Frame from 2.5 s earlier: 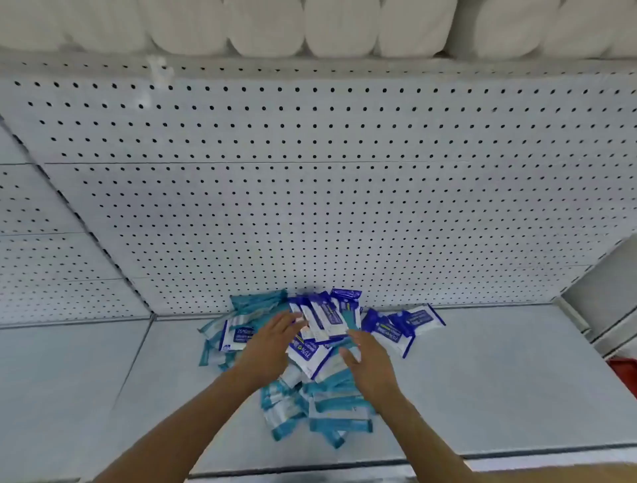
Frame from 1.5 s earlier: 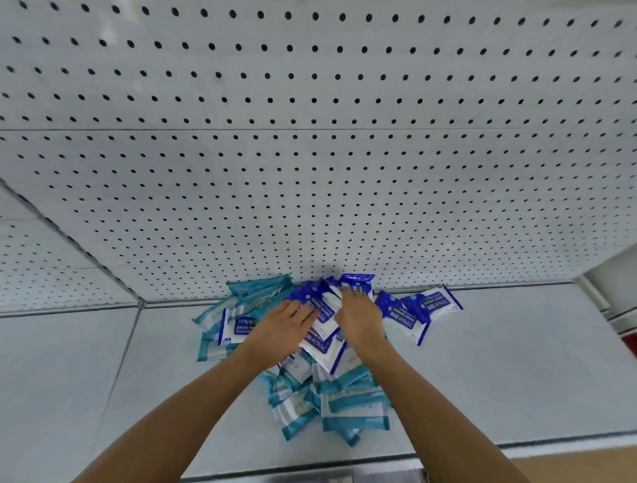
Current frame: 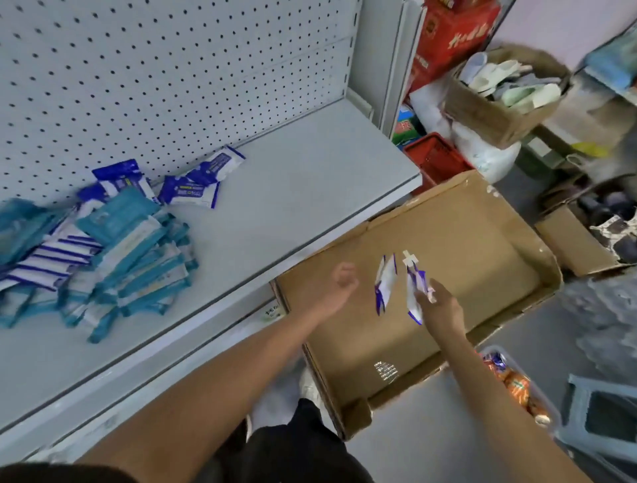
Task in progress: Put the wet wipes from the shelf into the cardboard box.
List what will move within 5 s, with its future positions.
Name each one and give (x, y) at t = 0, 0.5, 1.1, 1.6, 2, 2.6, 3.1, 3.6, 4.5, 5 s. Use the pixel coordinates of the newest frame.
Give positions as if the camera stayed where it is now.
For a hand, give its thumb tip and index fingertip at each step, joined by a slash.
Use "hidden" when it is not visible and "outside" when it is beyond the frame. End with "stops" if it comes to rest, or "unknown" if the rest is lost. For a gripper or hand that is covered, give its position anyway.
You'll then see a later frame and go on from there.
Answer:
bunch of teal wipe packs: (119, 214) (119, 214) (139, 205) (160, 209) (156, 203) (178, 232) (142, 216) (158, 207) (403, 309) (403, 309)
bunch of teal wipe packs: (131, 249) (131, 249) (131, 249) (131, 249) (131, 249) (131, 249) (148, 268) (224, 209) (433, 284) (433, 284)
left hand: (359, 281)/(357, 267) (79, 284)/(88, 258) (111, 218)/(101, 199) (132, 245)/(116, 193) (108, 202)/(104, 190) (124, 252)/(122, 214) (70, 224)/(70, 224) (105, 224)/(105, 236) (211, 289)/(220, 261) (98, 305)/(93, 281)
right hand: (418, 292)/(418, 293) (190, 263)/(188, 249) (111, 259)/(117, 232) (129, 256)/(145, 226) (138, 251)/(148, 233) (131, 264)/(131, 249) (144, 282)/(125, 257) (197, 218)/(197, 208) (308, 287)/(310, 265) (140, 295)/(136, 265)

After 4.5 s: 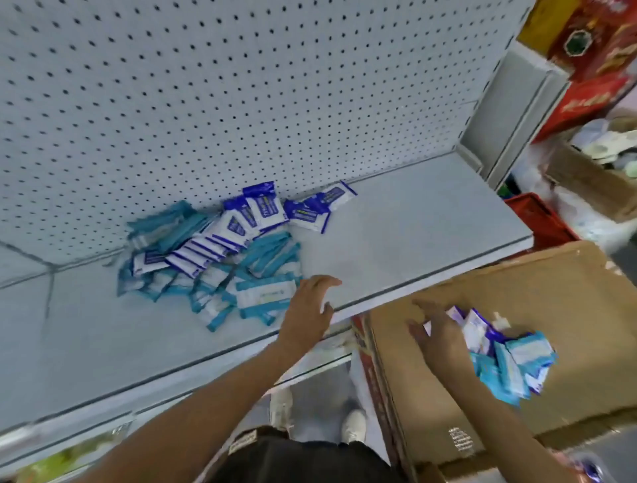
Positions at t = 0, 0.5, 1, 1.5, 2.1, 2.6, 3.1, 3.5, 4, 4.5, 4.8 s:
bunch of teal wipe packs: (271, 254) (271, 254) (271, 254) (283, 252) (283, 260) (321, 260) (437, 355) (451, 341) (459, 332) stops
bunch of teal and white wipe packs: (265, 296) (265, 296) (257, 300) (305, 282) (332, 288) (375, 281) (476, 375) (510, 372) stops
left hand: (323, 308)/(335, 284) (221, 299)/(220, 277) (219, 328)/(219, 299) (254, 263)/(255, 241) (249, 260)/(259, 236) (297, 270)/(303, 263) (446, 362)/(454, 358) (451, 349)/(453, 328) (238, 316)/(227, 287) (223, 302)/(226, 274) (212, 314)/(218, 286)
right hand: (411, 328)/(415, 306) (258, 299)/(259, 272) (239, 299)/(258, 282) (280, 279)/(293, 274) (308, 277)/(322, 275) (367, 271)/(379, 268) (496, 374)/(501, 378) (534, 360)/(543, 354) (277, 296)/(278, 264) (285, 291)/(276, 268) (278, 289)/(274, 274)

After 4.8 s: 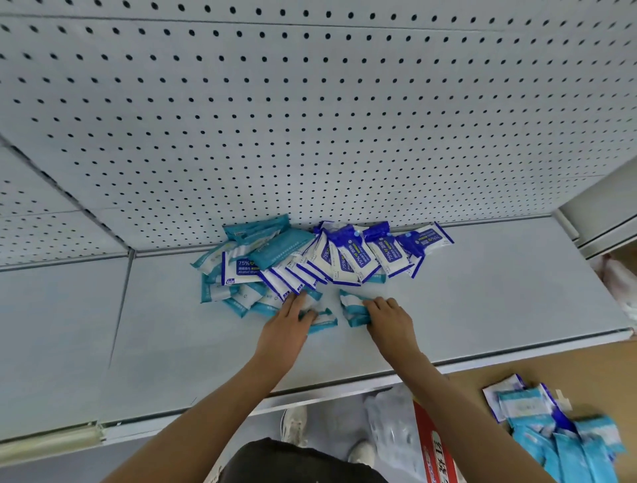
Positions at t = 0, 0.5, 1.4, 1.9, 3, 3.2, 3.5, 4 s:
bunch of teal wipe packs: (314, 317) (312, 303) (372, 333) (362, 331) (540, 471) hidden hidden hidden
bunch of teal wipe packs: (355, 308) (381, 312) (449, 352) (451, 357) outside hidden hidden hidden
teal and white wipe pack: hidden hidden hidden hidden (320, 330) (320, 330) (297, 323) (296, 325)
left hand: (301, 345)/(309, 315) (296, 312)/(317, 284) (367, 335)/(384, 307) (364, 344)/(364, 313) (434, 351)/(448, 338) (309, 317)/(318, 298) (228, 291)/(217, 264) (250, 240)/(255, 227)
right hand: (371, 332)/(368, 314) (383, 328)/(386, 310) (451, 361)/(453, 357) (448, 362)/(451, 356) (536, 406)/(536, 390) (421, 354)/(419, 344) (307, 323)/(316, 312) (299, 328)/(307, 322)

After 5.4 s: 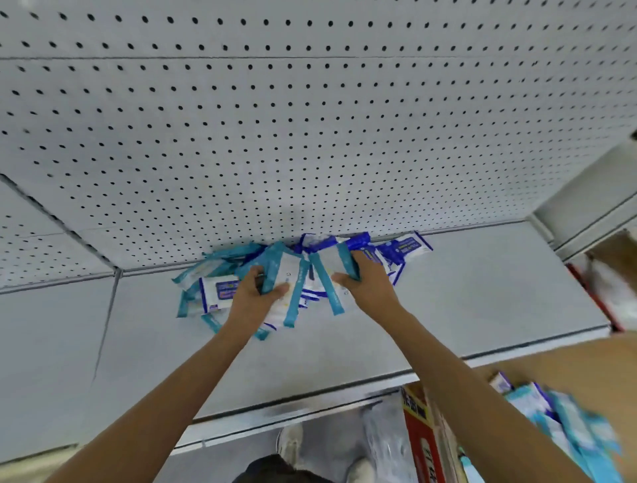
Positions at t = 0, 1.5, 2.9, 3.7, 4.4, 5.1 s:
bunch of teal wipe packs: (204, 279) (204, 279) (196, 281) (439, 317) hidden hidden
bunch of teal wipe packs: (264, 263) (264, 263) (218, 260) (492, 329) hidden hidden
left hand: (288, 286)/(274, 277) (237, 304)/(226, 279) (187, 302)/(182, 281) (419, 330)/(418, 326) (415, 372)/(430, 349) (216, 305)/(210, 284)
right hand: (333, 274)/(345, 269) (305, 303)/(302, 282) (239, 263)/(227, 249) (497, 343)/(505, 346) (509, 422)/(509, 399) (253, 286)/(254, 259)

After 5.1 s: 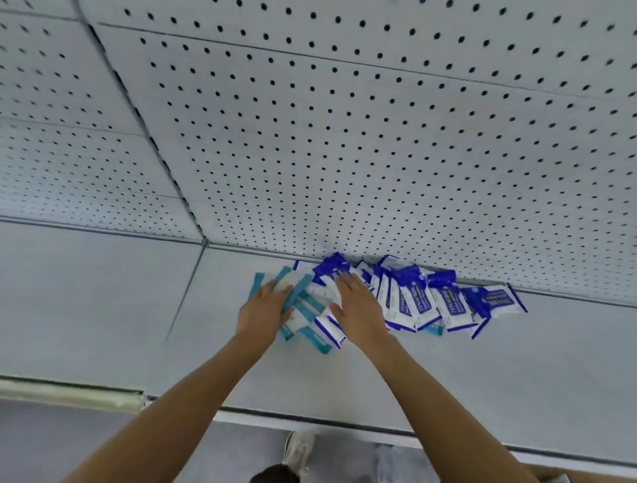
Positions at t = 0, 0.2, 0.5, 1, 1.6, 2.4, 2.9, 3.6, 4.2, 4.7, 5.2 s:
bunch of teal wipe packs: (279, 287) (268, 289) (258, 283) (259, 280) (379, 267) outside hidden hidden hidden hidden hidden
bunch of blue and white wipe packs: (333, 271) (334, 270) (332, 271) (337, 273) (419, 267) outside outside stops
bunch of teal and white wipe packs: (309, 324) (309, 324) (309, 324) (309, 324) (309, 324) (309, 324) (309, 324) (311, 317) (323, 316) (340, 306) (531, 415)
bunch of blue and white wipe packs: (331, 327) (331, 327) (331, 327) (331, 327) (331, 327) (331, 327) (331, 327) (331, 327) (371, 314) (386, 312) (596, 435)
left hand: (289, 304)/(288, 282) (250, 303)/(258, 276) (276, 305)/(250, 275) (255, 300)/(251, 273) (376, 285)/(365, 287) outside (359, 361)/(366, 328) (303, 337)/(315, 302) (308, 321)/(331, 292) (336, 316)/(332, 304) (535, 428)/(529, 413)
right hand: (332, 298)/(339, 271) (336, 289)/(340, 262) (336, 278)/(337, 258) (347, 284)/(343, 261) (438, 282)/(443, 287) outside (466, 424)/(468, 401) (324, 339)/(341, 303) (370, 333)/(378, 309) (401, 331)/(402, 328) outside/(634, 467)

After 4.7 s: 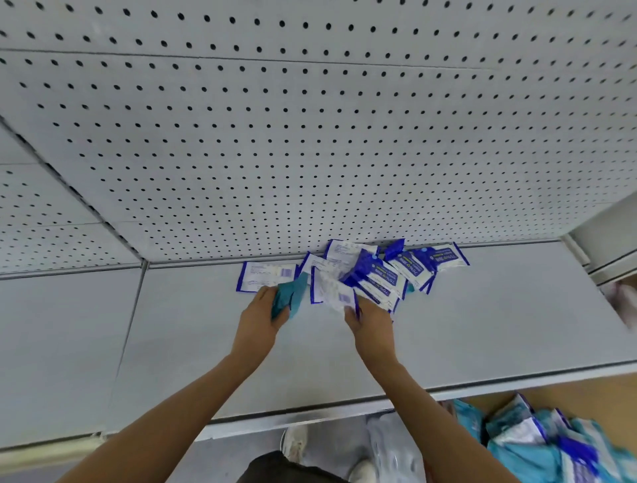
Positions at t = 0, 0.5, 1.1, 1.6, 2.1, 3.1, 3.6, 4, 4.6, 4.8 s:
bunch of teal and white wipe packs: (290, 296) (467, 351) outside hidden hidden hidden hidden hidden hidden hidden
bunch of blue and white wipe packs: (334, 292) (523, 355) outside hidden hidden hidden hidden hidden hidden hidden
bunch of white and blue wipe packs: (267, 277) (267, 277) (267, 277) (272, 278) (291, 270) (332, 281) (494, 374) (584, 469) outside outside
bunch of blue and white wipe packs: hidden (374, 319) (374, 319) (360, 306) (357, 297) (397, 310) (551, 416) outside outside outside
left hand: (287, 306)/(281, 296) (472, 361)/(465, 350) (533, 407)/(544, 386) (286, 300)/(283, 268) (282, 290)/(284, 261) (333, 290)/(330, 272) (522, 399)/(505, 383) (627, 476)/(617, 441) (360, 292)/(353, 259) (352, 289)/(357, 257)
right hand: (348, 306)/(350, 303) (550, 385)/(549, 371) (623, 471)/(627, 451) (372, 321)/(373, 302) (354, 309)/(369, 285) (407, 326)/(410, 317) (589, 448)/(589, 461) outside (406, 335)/(406, 315) (370, 315)/(384, 285)

